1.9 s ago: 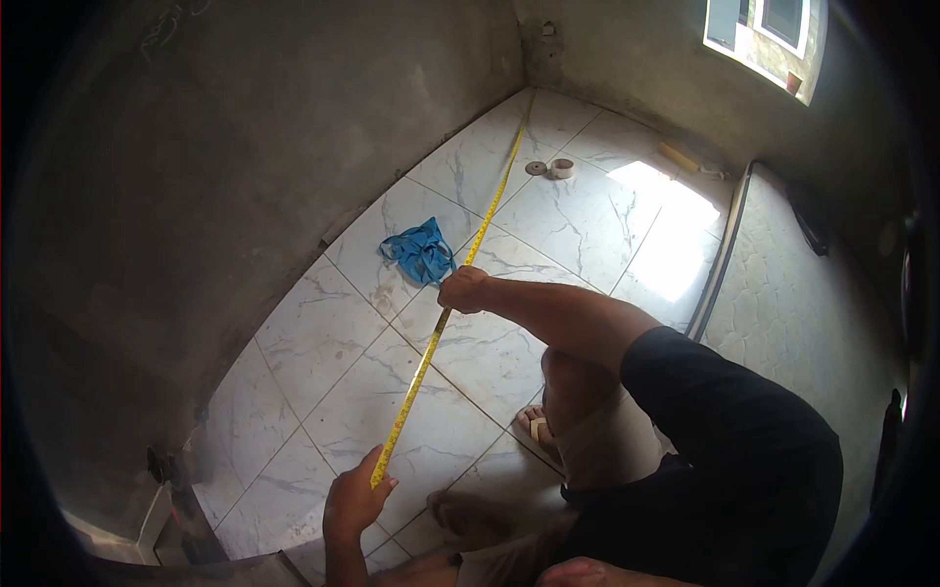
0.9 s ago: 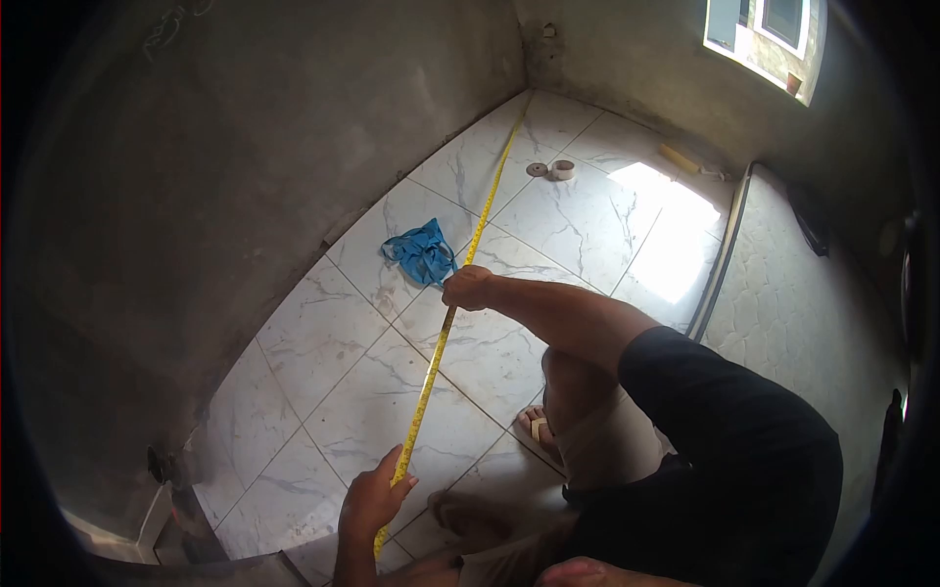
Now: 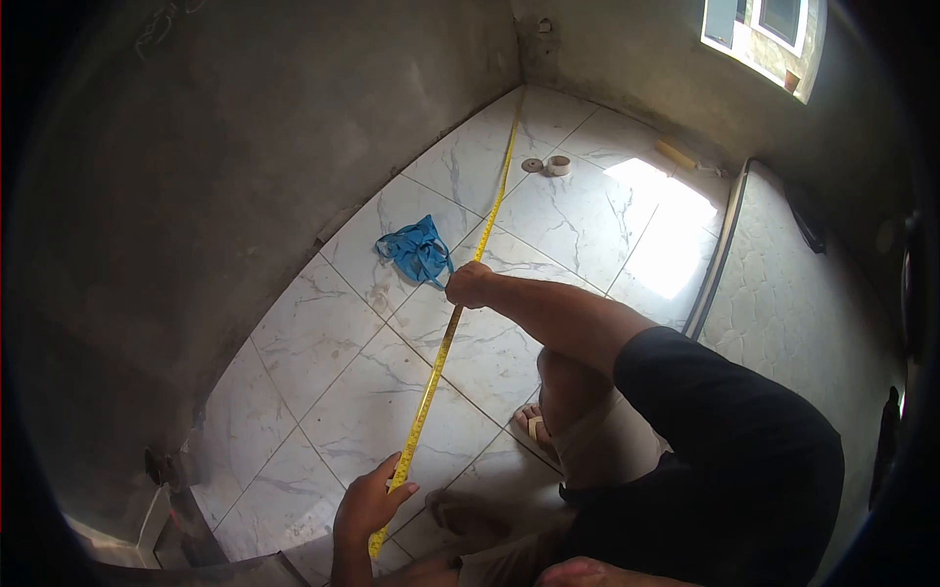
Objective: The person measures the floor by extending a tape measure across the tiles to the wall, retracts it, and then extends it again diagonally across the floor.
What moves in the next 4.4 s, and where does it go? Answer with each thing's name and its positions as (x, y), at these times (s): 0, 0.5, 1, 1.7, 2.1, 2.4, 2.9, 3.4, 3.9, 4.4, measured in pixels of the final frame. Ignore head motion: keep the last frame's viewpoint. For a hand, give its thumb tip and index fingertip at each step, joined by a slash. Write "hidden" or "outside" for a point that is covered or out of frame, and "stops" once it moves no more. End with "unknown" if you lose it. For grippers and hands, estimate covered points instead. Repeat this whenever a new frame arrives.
yellow measuring tape strip: (452, 324) (464, 326) (484, 331) (499, 333) stops
left hand: (408, 487)/(396, 455) (408, 492)/(400, 465) (428, 496)/(422, 470) (466, 500)/(462, 488) (465, 502)/(462, 497) (462, 494)/(457, 488) (457, 498)/(451, 492) (447, 489)/(442, 485) (446, 494)/(443, 488) (454, 499)/(451, 492)

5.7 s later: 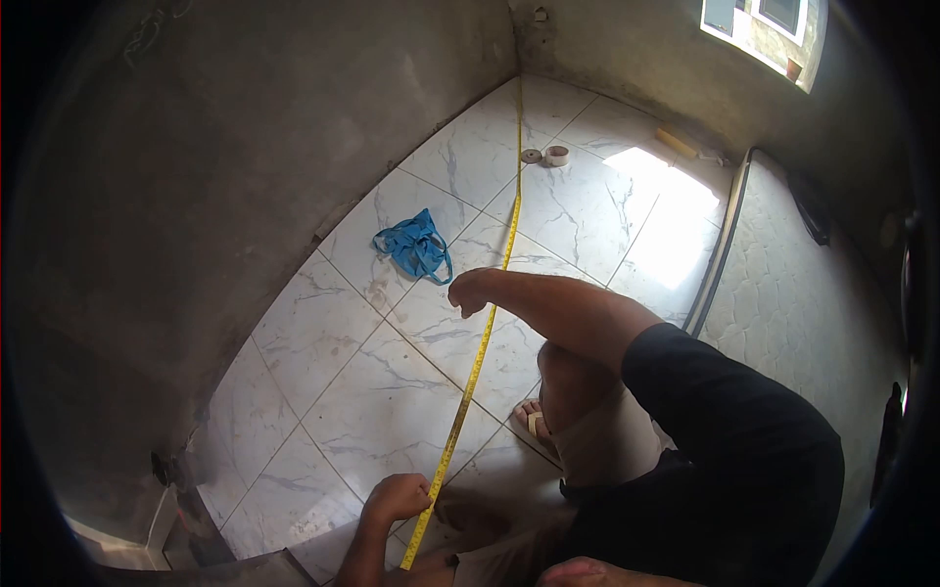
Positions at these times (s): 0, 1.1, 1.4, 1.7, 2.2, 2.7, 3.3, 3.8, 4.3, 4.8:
left hand: (426, 500)/(423, 493) (420, 492)/(418, 483) (420, 494)/(417, 487) (415, 494)/(412, 487) (411, 489)/(407, 480) (415, 489)/(414, 480) (422, 485)/(419, 477) stops

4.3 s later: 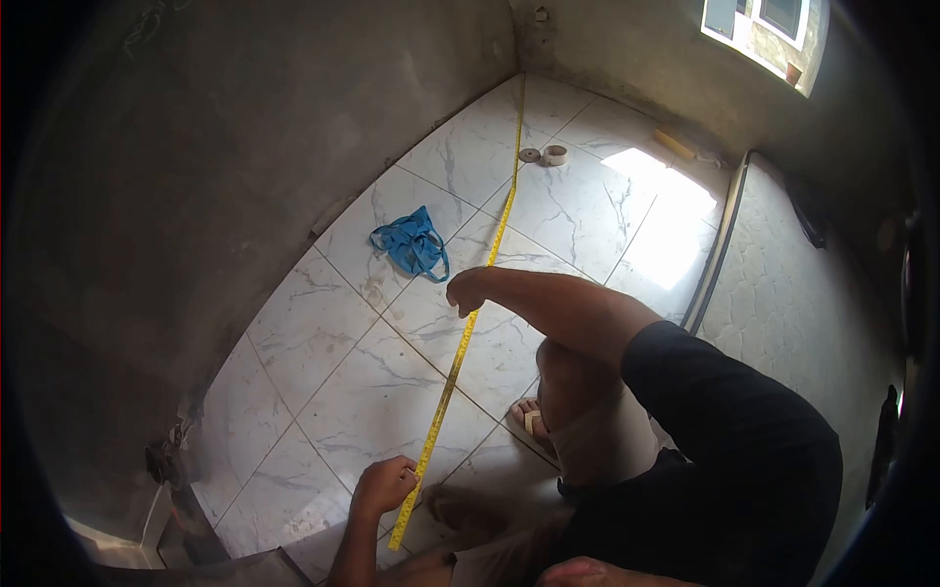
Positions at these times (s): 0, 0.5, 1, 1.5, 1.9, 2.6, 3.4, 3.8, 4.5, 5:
yellow measuring tape strip: (472, 323) (472, 325) (451, 323) (465, 324) (465, 324) (486, 260) (486, 257) (500, 253) (478, 255) (492, 254)
left hand: (414, 479)/(411, 471) (415, 478)/(415, 471) (379, 477)/(372, 461) (388, 481)/(378, 464) (389, 479)/(379, 463) (454, 456)/(425, 452) (459, 453)/(434, 456) (449, 462)/(435, 466) (427, 462)/(417, 460) (448, 450)/(445, 456)

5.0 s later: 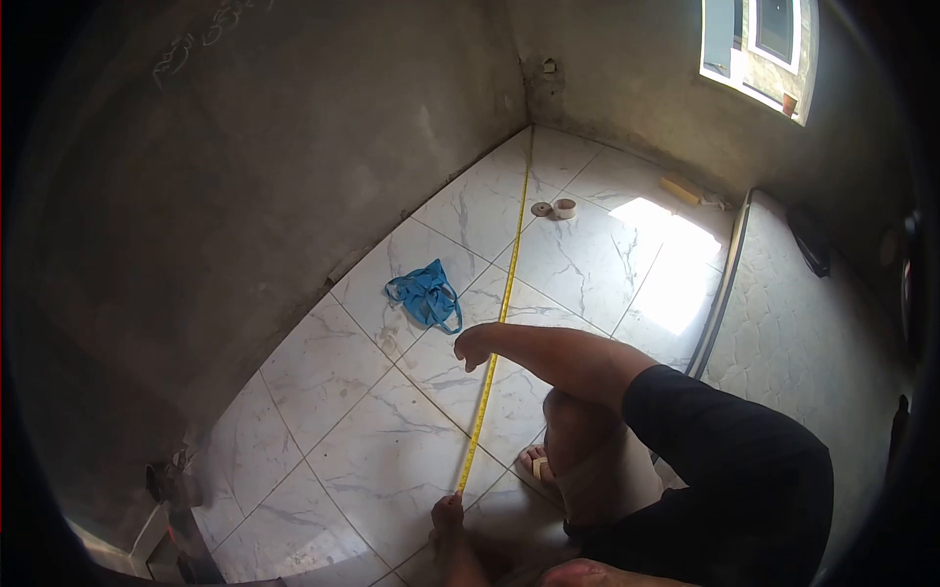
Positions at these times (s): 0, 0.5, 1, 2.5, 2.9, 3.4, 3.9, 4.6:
yellow measuring tape strip: (504, 308) (486, 308) (487, 309) (461, 398) stops
left hand: (457, 493)/(453, 499) (434, 492)/(426, 494) (458, 497)/(433, 494) (446, 495)/(422, 504) (448, 495)/(423, 504) (449, 495)/(424, 504) (454, 496)/(425, 502) (455, 504)/(422, 502)

